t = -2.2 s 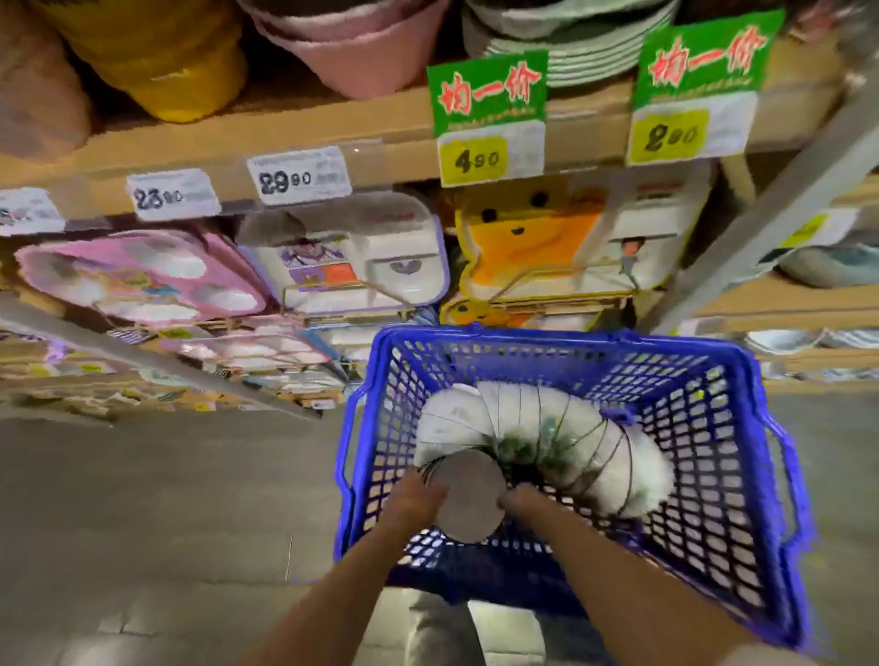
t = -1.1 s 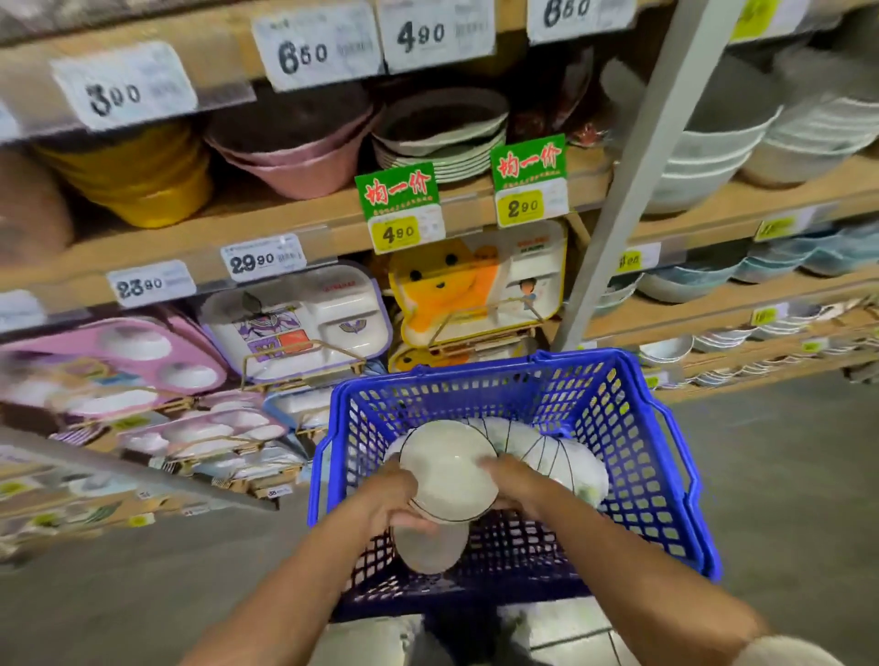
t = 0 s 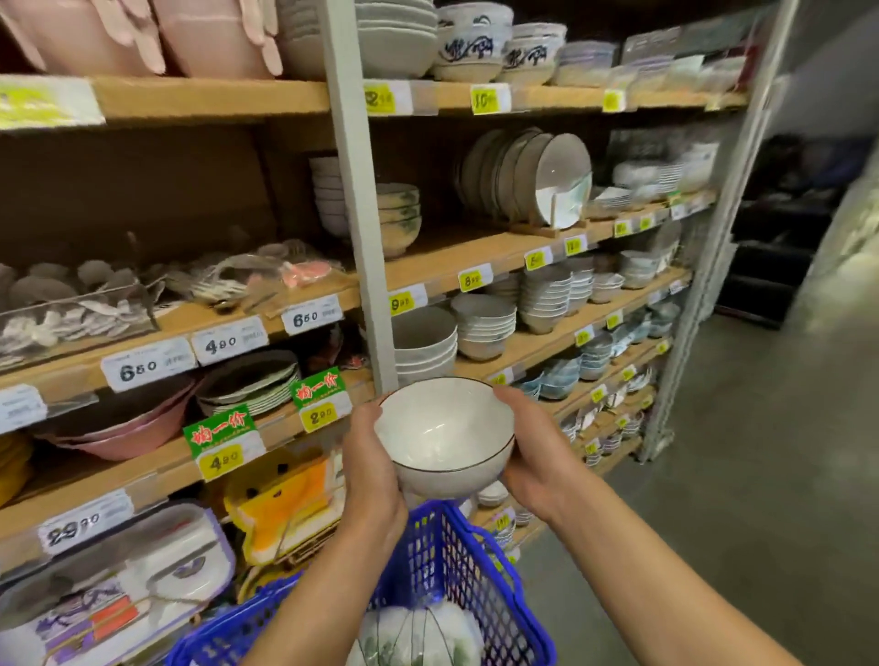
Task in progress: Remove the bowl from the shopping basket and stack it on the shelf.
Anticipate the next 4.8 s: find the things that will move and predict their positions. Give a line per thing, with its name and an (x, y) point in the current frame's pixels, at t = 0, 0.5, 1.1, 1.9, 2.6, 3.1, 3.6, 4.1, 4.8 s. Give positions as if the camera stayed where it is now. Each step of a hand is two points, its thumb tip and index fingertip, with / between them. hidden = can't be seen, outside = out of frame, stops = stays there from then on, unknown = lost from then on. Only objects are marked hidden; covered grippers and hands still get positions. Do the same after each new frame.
small white floral bowl with dark rim: (445, 437) (664, 333) (630, 257) (509, 213) (485, 209) (480, 214) (451, 164) (385, 169) (377, 192)
left hand: (378, 405)/(407, 399) (619, 299)/(642, 298) (586, 234)/(603, 233) (485, 199)/(496, 195) (484, 199)/(464, 204) (458, 204)/(456, 208) (455, 133)/(429, 147) (375, 130)/(340, 139) (352, 167)/(345, 188)
right hand: (486, 394)/(461, 395) (712, 301)/(689, 293) (658, 248)/(651, 223) (521, 199)/(492, 194) (498, 206)/(477, 195) (506, 188)/(483, 195) (462, 147)/(452, 147) (401, 149)/(384, 156) (402, 159)/(382, 171)

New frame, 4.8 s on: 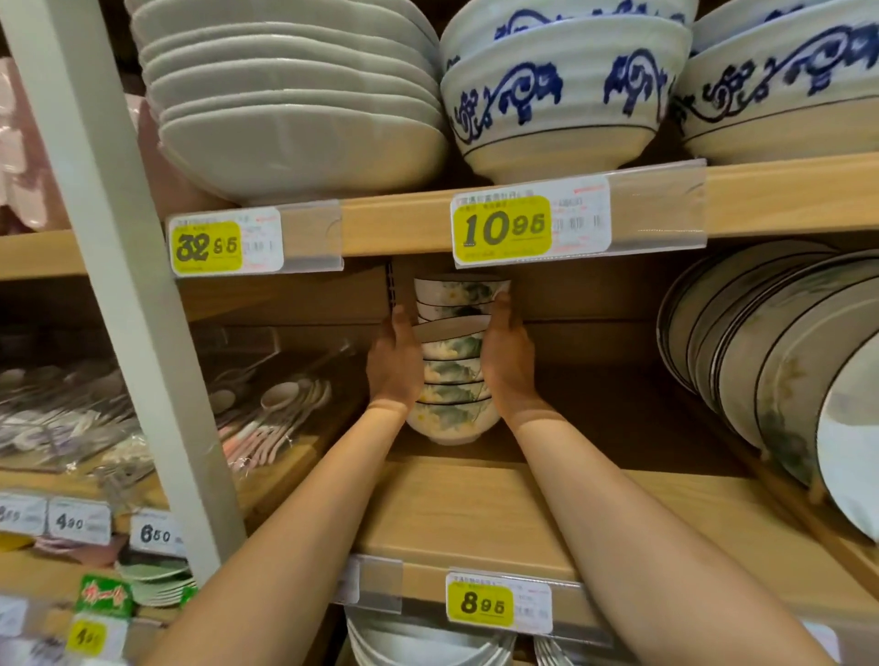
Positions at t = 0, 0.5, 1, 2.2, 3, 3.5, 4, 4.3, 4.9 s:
small white floral bowl with dark rim: (452, 339) (450, 339) (452, 332) (546, 304) (591, 397) (584, 395) (585, 368) (582, 360) (581, 355)
left hand: (394, 305)/(411, 326) (390, 315)/(397, 311) (397, 325)/(412, 341) (486, 250)/(481, 246) (543, 376)/(544, 374) (550, 386)/(538, 391) (548, 360)/(562, 361) (548, 353)/(565, 353) (545, 346)/(557, 349)
right hand: (505, 295)/(490, 304) (499, 319)/(490, 320) (496, 312)/(491, 297) (598, 260)/(590, 257) (639, 368)/(633, 353) (628, 363)/(637, 369) (626, 355)/(623, 353) (618, 350)/(619, 347) (620, 344)/(624, 345)

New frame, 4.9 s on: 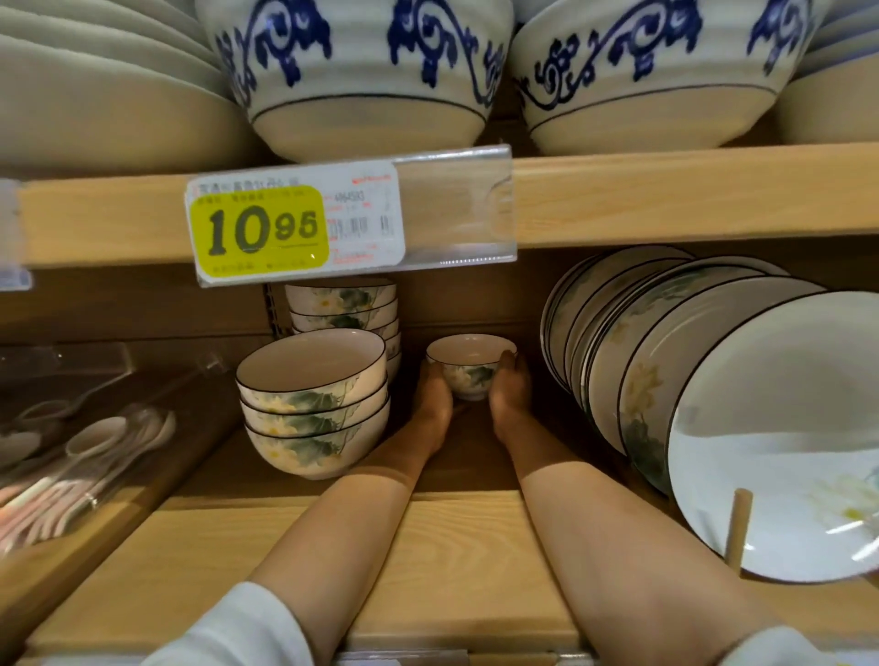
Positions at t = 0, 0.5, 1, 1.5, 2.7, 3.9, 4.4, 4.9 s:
small white floral bowl with dark rim: (471, 365) (435, 383) stops
large white floral bowl with dark rim: (312, 372) (312, 372) (301, 375) (269, 358) (181, 578) stops
large white floral bowl with dark rim: (341, 297) (341, 297) (341, 297) (341, 297) (341, 297) (341, 297) (331, 298) (312, 273)
left hand: (434, 357)/(450, 358) (390, 306)/(415, 318) (234, 356)/(267, 370) (187, 314)/(218, 313) (125, 500)/(191, 486) unknown
right hand: (511, 352)/(517, 351) (427, 285)/(414, 293) (352, 321)/(345, 332) (378, 280)/(369, 288) (324, 451)/(329, 439) (372, 288)/(384, 302) (332, 296)/(345, 300) (295, 253)/(328, 241)

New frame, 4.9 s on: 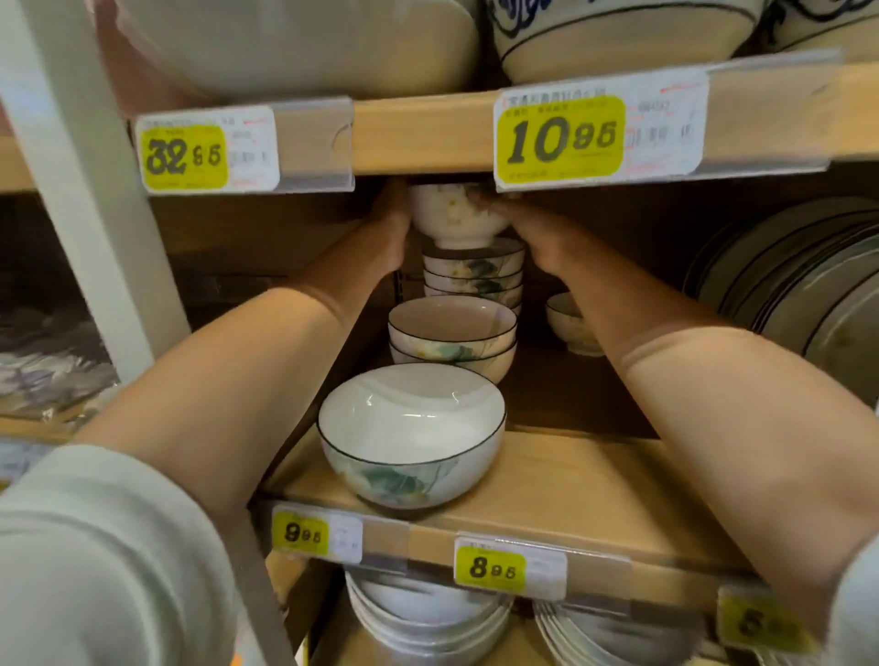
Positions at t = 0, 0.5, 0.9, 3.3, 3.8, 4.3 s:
large white floral bowl with dark rim: (460, 214) (454, 259) (423, 342) (405, 398) stops
large white floral bowl with dark rim: (472, 261) (472, 261) (472, 261) (472, 261) (469, 243) (445, 234)
left hand: (415, 170)/(435, 189) (382, 226)/(388, 228) (330, 293)/(384, 330) unknown
right hand: (459, 191)/(475, 183) (454, 244)/(476, 225) (443, 357)/(473, 315) (486, 271)/(496, 261) (473, 242)/(490, 224) (448, 216)/(462, 207)

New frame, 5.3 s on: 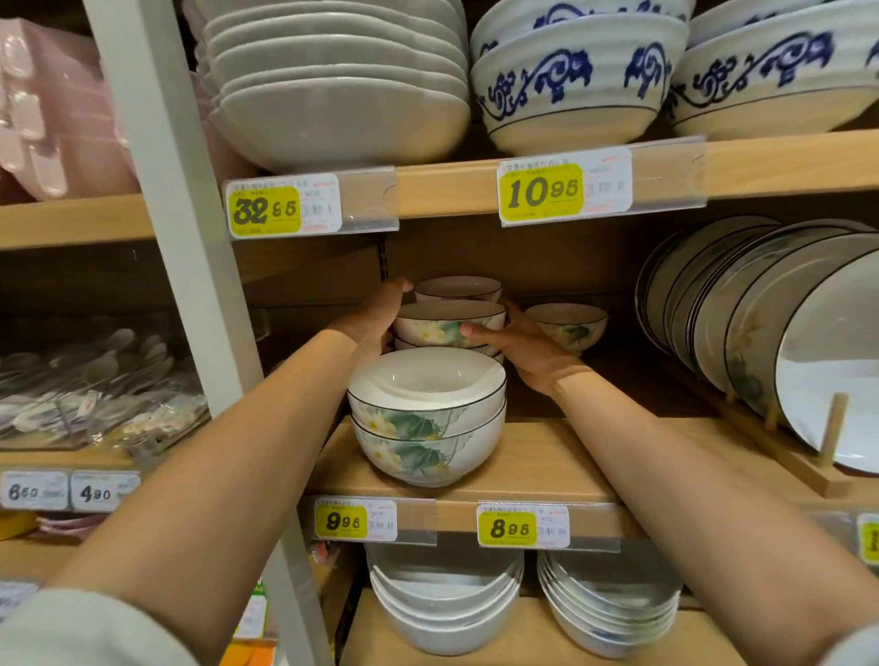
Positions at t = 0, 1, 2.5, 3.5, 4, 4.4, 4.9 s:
left hand: (412, 283)/(419, 306) (369, 353)/(374, 346) outside outside outside outside outside
right hand: (458, 332)/(471, 301) (467, 354)/(478, 343) outside outside unknown

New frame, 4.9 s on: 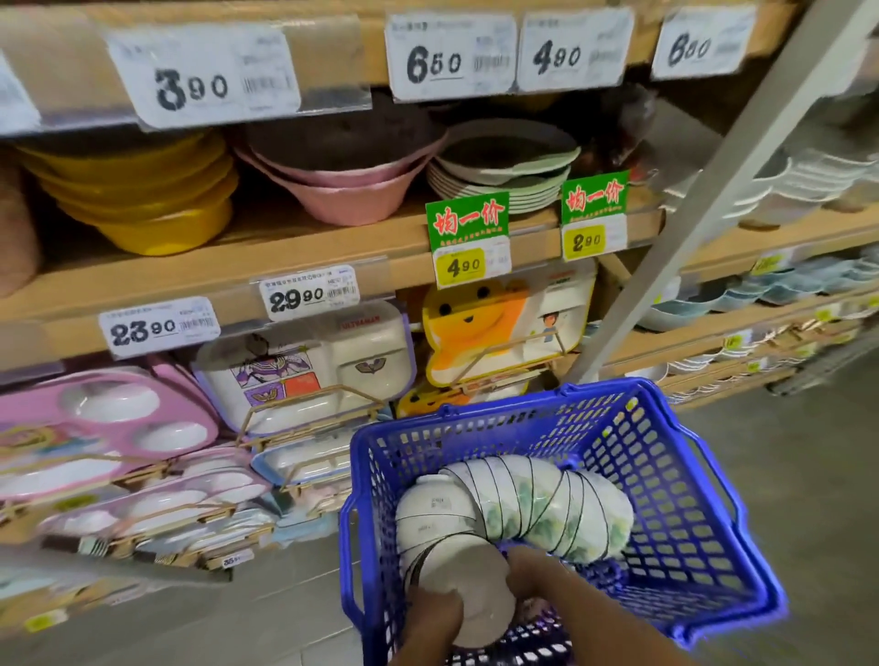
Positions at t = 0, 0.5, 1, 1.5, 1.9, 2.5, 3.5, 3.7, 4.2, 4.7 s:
small white floral bowl with dark rim: (464, 590) (500, 522) (641, 418) outside outside outside outside outside outside outside
left hand: (450, 592)/(419, 577) (469, 541)/(459, 503) (588, 400)/(594, 362) outside outside outside outside outside outside outside
right hand: (510, 589)/(512, 589) (558, 533)/(564, 554) (750, 453)/(737, 494) outside outside outside outside outside outside outside

